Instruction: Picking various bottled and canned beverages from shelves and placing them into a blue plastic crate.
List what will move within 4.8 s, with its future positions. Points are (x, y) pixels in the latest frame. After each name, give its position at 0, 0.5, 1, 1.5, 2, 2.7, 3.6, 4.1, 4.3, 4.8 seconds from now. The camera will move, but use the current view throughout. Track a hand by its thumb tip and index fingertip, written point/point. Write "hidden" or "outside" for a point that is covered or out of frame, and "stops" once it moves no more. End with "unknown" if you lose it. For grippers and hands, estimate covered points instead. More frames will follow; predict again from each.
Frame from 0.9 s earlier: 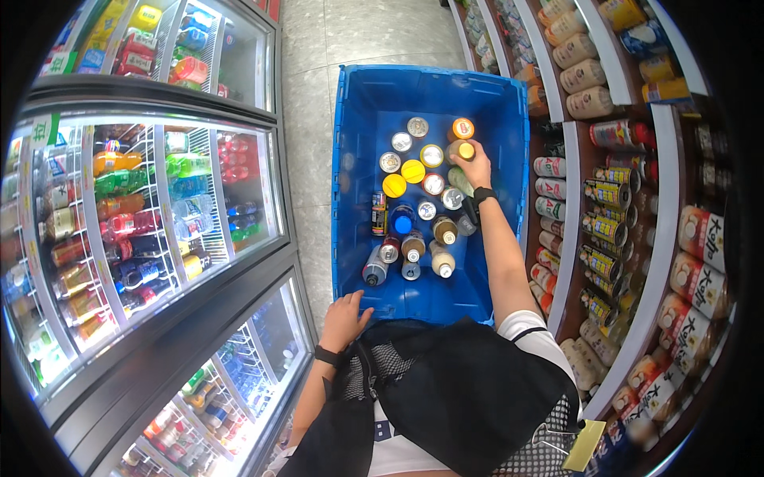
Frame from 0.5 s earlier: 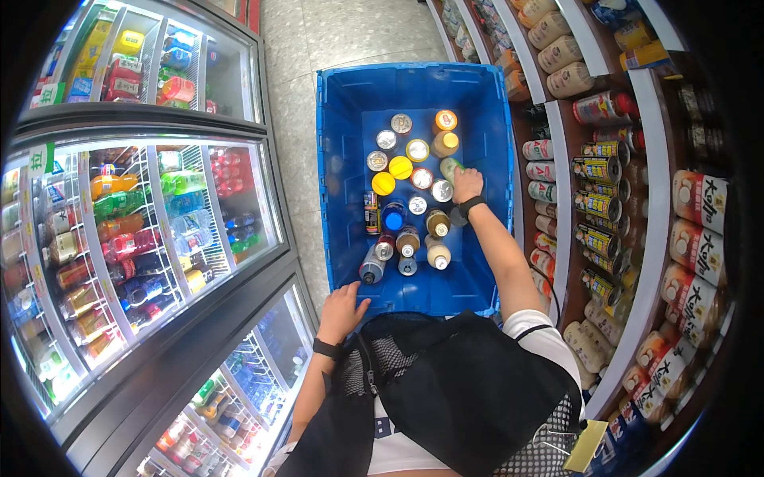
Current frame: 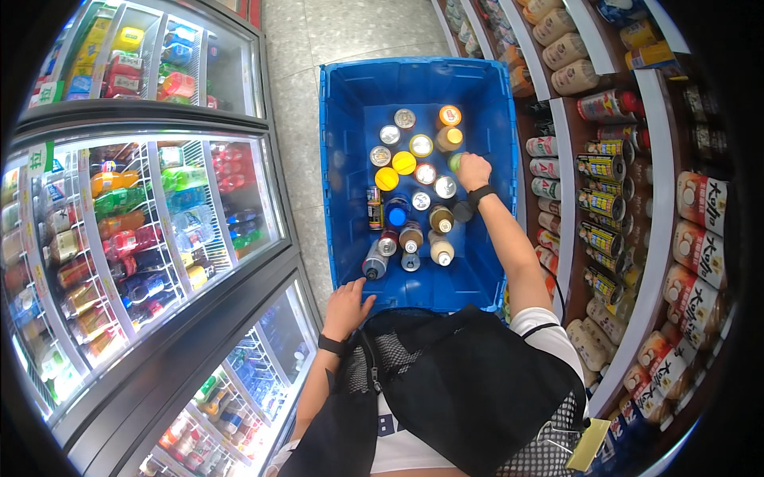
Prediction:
blue sports drink bottle: hidden hidden (589, 458) (589, 458) (589, 458) (594, 454) (586, 471) outside (515, 464) (457, 389)
left hand: (373, 295)/(363, 277) (377, 285)/(371, 264) (381, 293)/(386, 276) (402, 300)/(410, 289) (485, 346)/(495, 337) (610, 397)/(635, 384) (600, 413)/(635, 392) (554, 440)/(572, 455) (521, 420)/(529, 443) (449, 332)/(484, 319)
right hand: (462, 160)/(464, 159) (451, 192)/(460, 185) (454, 286)/(461, 277) (435, 341)/(441, 335) (478, 360)/(488, 352) (490, 399)/(496, 396) (496, 390)/(500, 383) (503, 415)/(517, 409) (484, 453)/(536, 427) (458, 350)/(492, 336)

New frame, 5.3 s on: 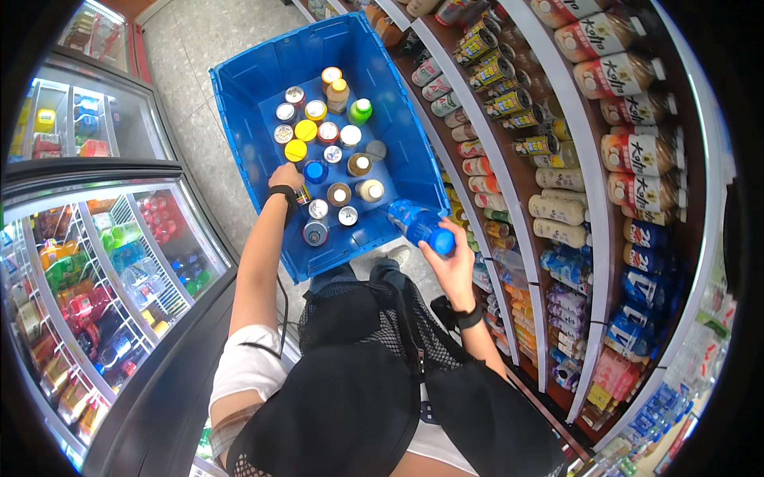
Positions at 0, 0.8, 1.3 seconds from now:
blue sports drink bottle: (419, 225) (410, 230) (395, 229)
left hand: (301, 173)/(295, 170) (291, 187)/(280, 177) (302, 208)/(288, 187)
right hand: (421, 243)/(441, 220) (411, 263)/(433, 244) (398, 256)/(415, 234)

